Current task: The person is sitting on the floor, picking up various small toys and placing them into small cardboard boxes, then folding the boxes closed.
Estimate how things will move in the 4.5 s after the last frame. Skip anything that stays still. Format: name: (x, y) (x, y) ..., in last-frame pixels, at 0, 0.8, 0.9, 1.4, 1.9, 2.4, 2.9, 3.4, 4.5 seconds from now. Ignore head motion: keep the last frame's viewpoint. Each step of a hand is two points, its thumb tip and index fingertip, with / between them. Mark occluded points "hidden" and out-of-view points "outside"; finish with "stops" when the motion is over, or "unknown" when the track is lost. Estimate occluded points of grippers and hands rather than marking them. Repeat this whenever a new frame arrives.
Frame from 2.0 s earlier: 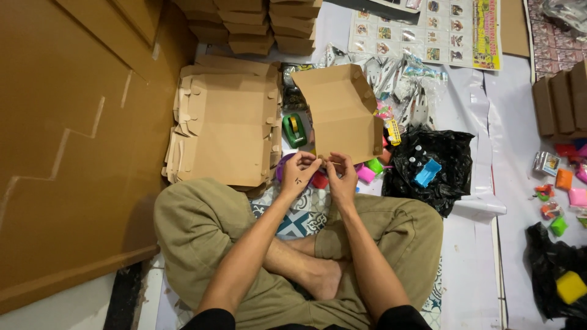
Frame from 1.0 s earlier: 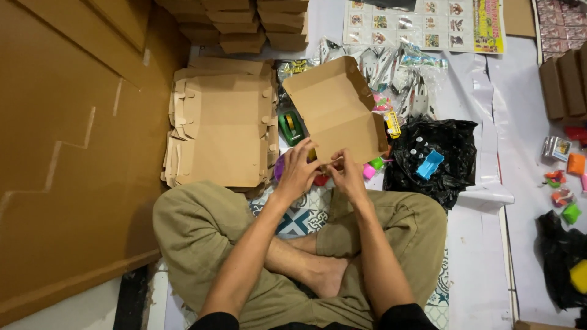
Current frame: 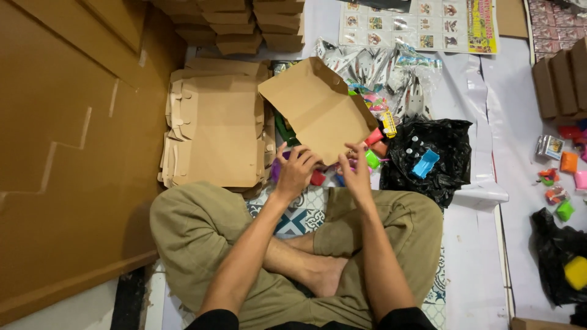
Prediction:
brown cardboard clamshell box: (318, 112) (326, 112) (332, 112) (322, 150) (322, 142) (320, 155) (321, 155) (320, 151) (358, 120)
left hand: (318, 163)/(319, 160) (369, 143)/(367, 140) (385, 144)/(384, 141) (383, 150)/(388, 145) (393, 151)/(398, 146) (376, 147)/(380, 141) (373, 143)/(379, 140) (377, 146)/(380, 142) (339, 169)/(332, 158)
right hand: (341, 155)/(346, 145) (372, 146)/(381, 138) (397, 148)/(396, 132) (393, 149)/(384, 147) (403, 148)/(393, 152) (382, 143)/(375, 148) (384, 142)/(380, 145) (380, 143)/(379, 145) (362, 151)/(367, 142)

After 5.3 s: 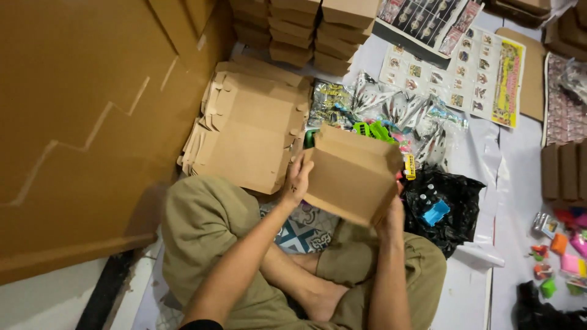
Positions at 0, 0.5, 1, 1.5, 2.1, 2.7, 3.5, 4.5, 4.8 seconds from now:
brown cardboard clamshell box: (351, 174) (352, 170) (350, 166) (341, 172) (336, 177) (306, 117) (352, 139) (323, 148) (307, 147)
left hand: (318, 157)/(310, 147) (313, 170)/(308, 156) (312, 164)/(304, 149) (309, 158)/(304, 152) (309, 151)/(290, 129) (269, 137)/(262, 137) (300, 156)/(277, 144) (330, 183)/(328, 178) (349, 202)/(343, 187)
right hand: (394, 181)/(389, 178) (389, 168)/(388, 161) (378, 178)/(382, 169) (365, 181)/(367, 173) (381, 170)/(381, 161) (396, 178)/(391, 180) (370, 175)/(370, 170) (367, 175)/(366, 176) (352, 179)/(353, 181)

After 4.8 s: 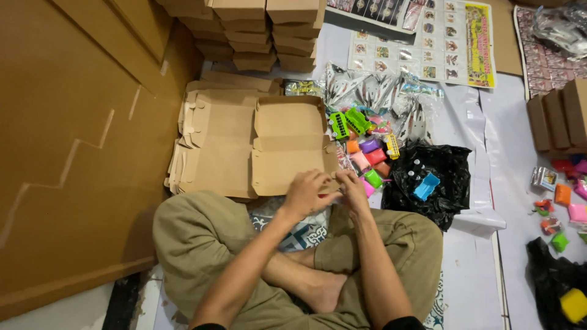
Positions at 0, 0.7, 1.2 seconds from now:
left hand: (337, 194)/(329, 180) (320, 176)/(315, 173) (319, 175)/(315, 173)
right hand: (339, 172)/(340, 174) (323, 177)/(325, 176) (321, 178)/(324, 178)

